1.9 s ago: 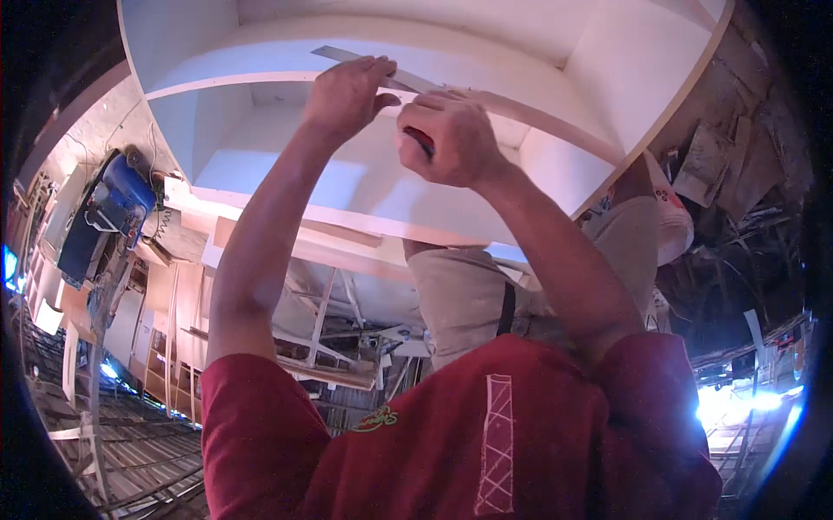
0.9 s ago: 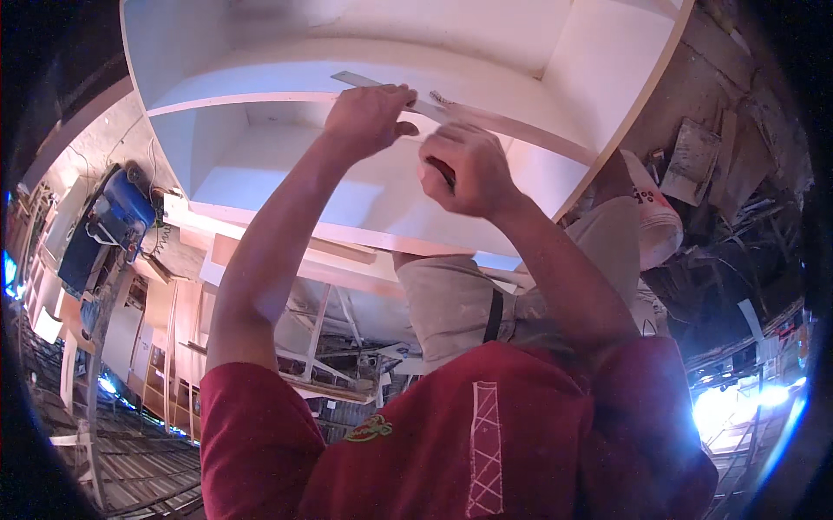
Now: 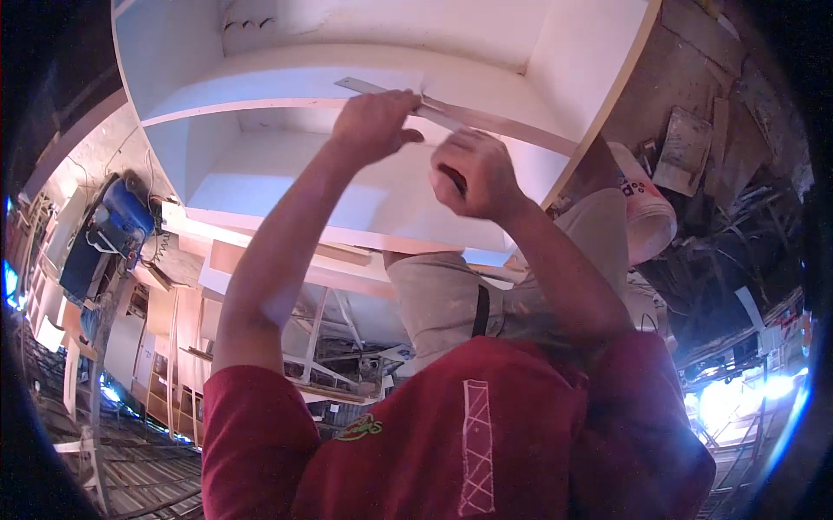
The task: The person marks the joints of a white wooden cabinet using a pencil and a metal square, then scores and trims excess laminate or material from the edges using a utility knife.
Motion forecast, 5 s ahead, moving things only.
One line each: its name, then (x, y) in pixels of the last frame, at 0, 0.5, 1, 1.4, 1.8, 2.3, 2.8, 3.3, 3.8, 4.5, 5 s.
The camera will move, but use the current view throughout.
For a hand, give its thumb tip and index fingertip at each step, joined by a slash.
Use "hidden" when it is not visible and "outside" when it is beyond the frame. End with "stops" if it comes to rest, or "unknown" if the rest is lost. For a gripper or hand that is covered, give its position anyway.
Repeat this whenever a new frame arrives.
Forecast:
red-handled tool with long angled metal blade: (433, 116) (427, 111) (466, 120) (479, 110) (499, 123) (518, 125) (524, 135) (531, 134) (548, 133) (616, 135) (612, 137)
left hand: (415, 131)/(408, 101) (419, 120)/(409, 94) (444, 134)/(434, 108) (461, 131)/(456, 99) (476, 143)/(472, 109) (498, 151)/(494, 121) (506, 152)/(508, 126) (510, 151)/(509, 123) (523, 153)/(520, 128) (551, 140)/(551, 126) (546, 109)/(537, 92)
right hand: (437, 173)/(444, 167) (446, 157)/(453, 152) (479, 178)/(484, 171) (490, 163)/(493, 158) (508, 182)/(513, 176) (530, 186)/(534, 178) (538, 192)/(543, 185) (547, 185)/(550, 179) (558, 179)/(561, 172) (656, 113)/(628, 119) (682, 121)/(645, 117)

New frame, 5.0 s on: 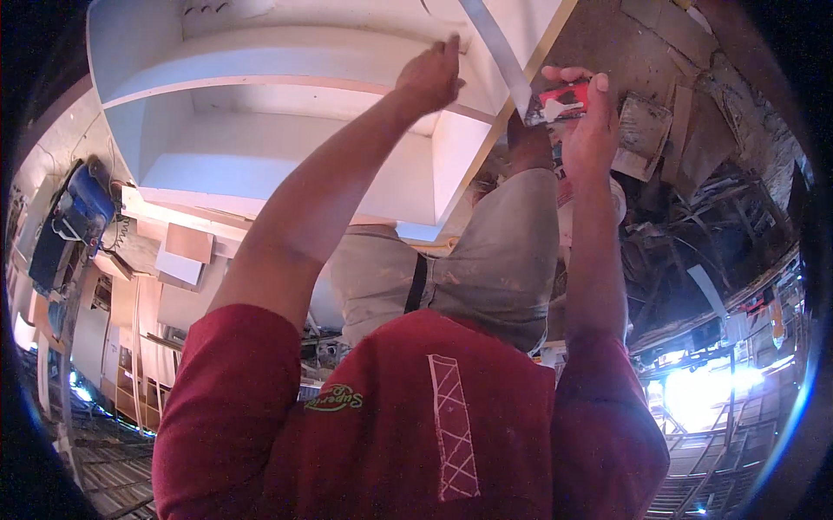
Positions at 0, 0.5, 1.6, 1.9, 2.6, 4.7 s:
red-handled tool with long angled metal blade: (523, 96) (529, 101) (530, 98) (525, 98) (522, 99) (474, 123)
left hand: (471, 81)/(464, 65) (496, 113)/(489, 111) (494, 114)/(494, 112) (497, 111)/(491, 109) (465, 64)/(453, 53) (191, 71)/(174, 109)
right hand: (603, 76)/(562, 76) (611, 79)/(575, 78) (554, 71)/(546, 77) (552, 71)/(546, 80) (548, 66)/(542, 74) (487, 149)/(484, 111)

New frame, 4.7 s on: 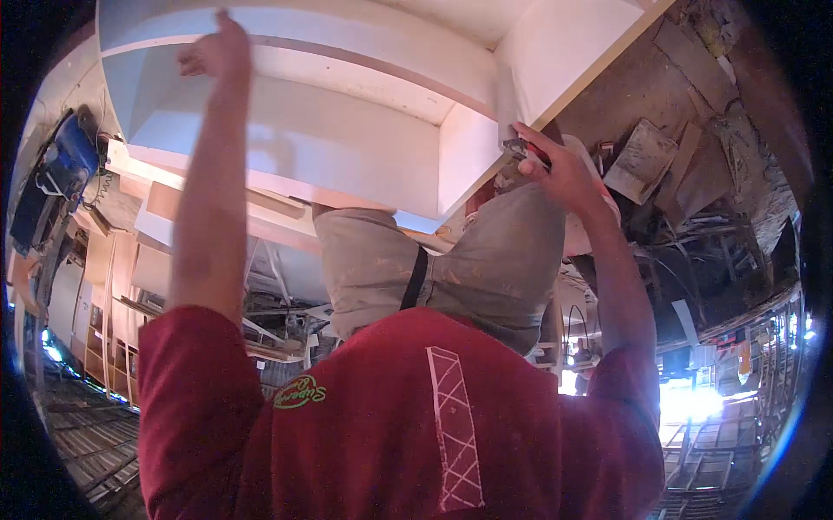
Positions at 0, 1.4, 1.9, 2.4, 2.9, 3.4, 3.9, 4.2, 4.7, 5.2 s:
red-handled tool with long angled metal blade: (512, 134) (315, 23) (215, 38) (351, 48) hidden (738, 295) (691, 185) (714, 215) (730, 445) (573, 442)
left hand: (209, 18)/(181, 57) outside/(219, 24) (193, 49)/(190, 41) (306, 236)/(290, 218) (322, 288)/(313, 262) (399, 277)/(384, 263) (454, 311)/(442, 291) (475, 276)/(467, 263) (460, 308)/(464, 288) (579, 381)/(584, 374)
right hand: (520, 163)/(522, 124) (320, 40)/(342, 25) (223, 41)/(246, 33) (355, 64)/(358, 53) (782, 306)/(775, 231) (749, 309)/(736, 276) (697, 178)/(684, 199) (707, 217)/(709, 229) unknown

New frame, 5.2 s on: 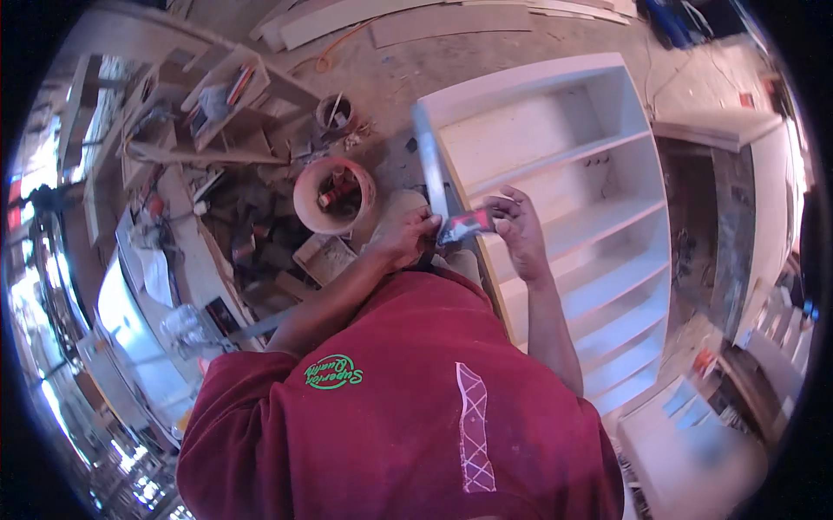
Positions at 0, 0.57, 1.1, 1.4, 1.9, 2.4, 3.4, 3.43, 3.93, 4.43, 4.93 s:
red-handled tool with long angled metal blade: (445, 221) (445, 176) (446, 150) (443, 160) (453, 172) (451, 179) (470, 208) (469, 212) (476, 232) (477, 241) (488, 263)
left hand: (440, 214)/(447, 219) (420, 171)/(431, 174) (420, 126)/(440, 125) (421, 140)/(442, 142) (434, 156)/(449, 161) (447, 172)/(455, 175) (463, 196)/(471, 209) (462, 201)/(470, 213) (464, 219)/(472, 223) (471, 229)/(479, 239) (479, 251)/(487, 260)
right hand: (501, 223)/(500, 189) (450, 148)/(452, 166) (440, 129)/(444, 142) (441, 143)/(445, 156) (455, 156)/(457, 169) (454, 173)/(458, 183) (472, 201)/(473, 207) (473, 205)/(475, 212) (478, 226)/(481, 231) (481, 239)/(483, 244) (492, 263)/(494, 267)

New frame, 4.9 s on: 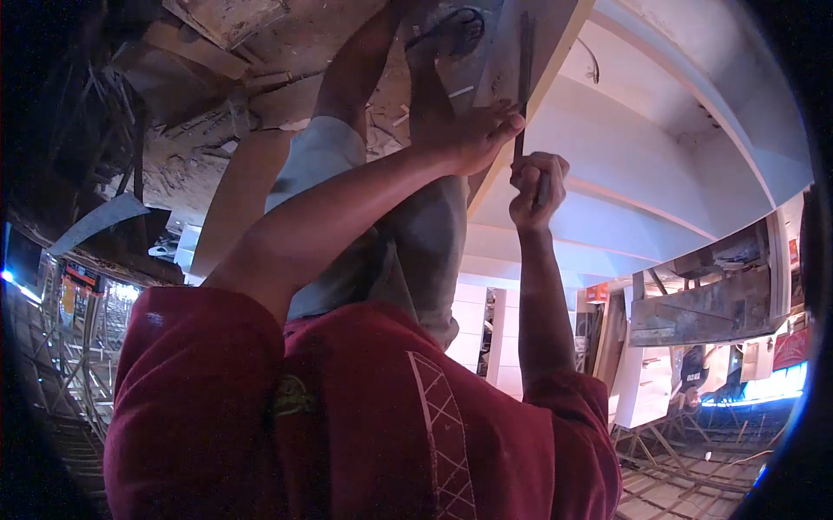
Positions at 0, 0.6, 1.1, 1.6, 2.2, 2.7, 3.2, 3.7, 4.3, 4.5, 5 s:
red-handled tool with long angled metal blade: (519, 146) (508, 158) (498, 171) (495, 171) (477, 225) (484, 242) (439, 358) (474, 176) (491, 172) stops
left hand: (522, 118)/(517, 127) (512, 130)/(501, 141) (500, 150)/(501, 155) (504, 153)/(494, 170) (489, 187)/(475, 185) (520, 224)/(494, 226) (543, 291)/(527, 264) (501, 233)/(510, 224) (506, 212)/(514, 201) stops
right hand: (527, 159)/(524, 163) (511, 168)/(508, 171) (502, 183)/(498, 184) (491, 182)/(491, 182) (462, 236)/(469, 230) (484, 320)/(507, 292) (436, 375)/(440, 347) (478, 186)/(490, 170) (496, 191)/(501, 161) (496, 192)/(506, 162) (491, 185)/(510, 159)

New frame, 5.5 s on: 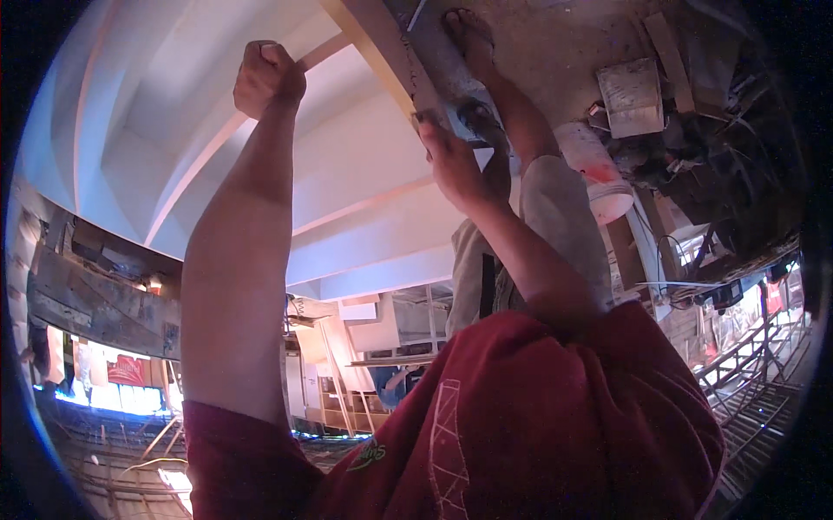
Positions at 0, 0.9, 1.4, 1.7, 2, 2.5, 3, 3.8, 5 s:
red-handled tool with long angled metal blade: (424, 118) (393, 79) (370, 35) (358, 24) (344, 11) outside outside outside outside
left hand: (267, 46)/(271, 48) (272, 49)/(277, 49) (273, 51)/(280, 50) (276, 53)/(280, 52) (277, 52)/(279, 50) (277, 52)/(280, 52) (275, 55)/(277, 55) (291, 52)/(290, 57) outside/(109, 11)
right hand: (421, 118)/(413, 132) (394, 73)/(389, 96) (372, 38)/(379, 81) (361, 28)/(357, 44) (349, 13)/(349, 28) outside outside outside outside

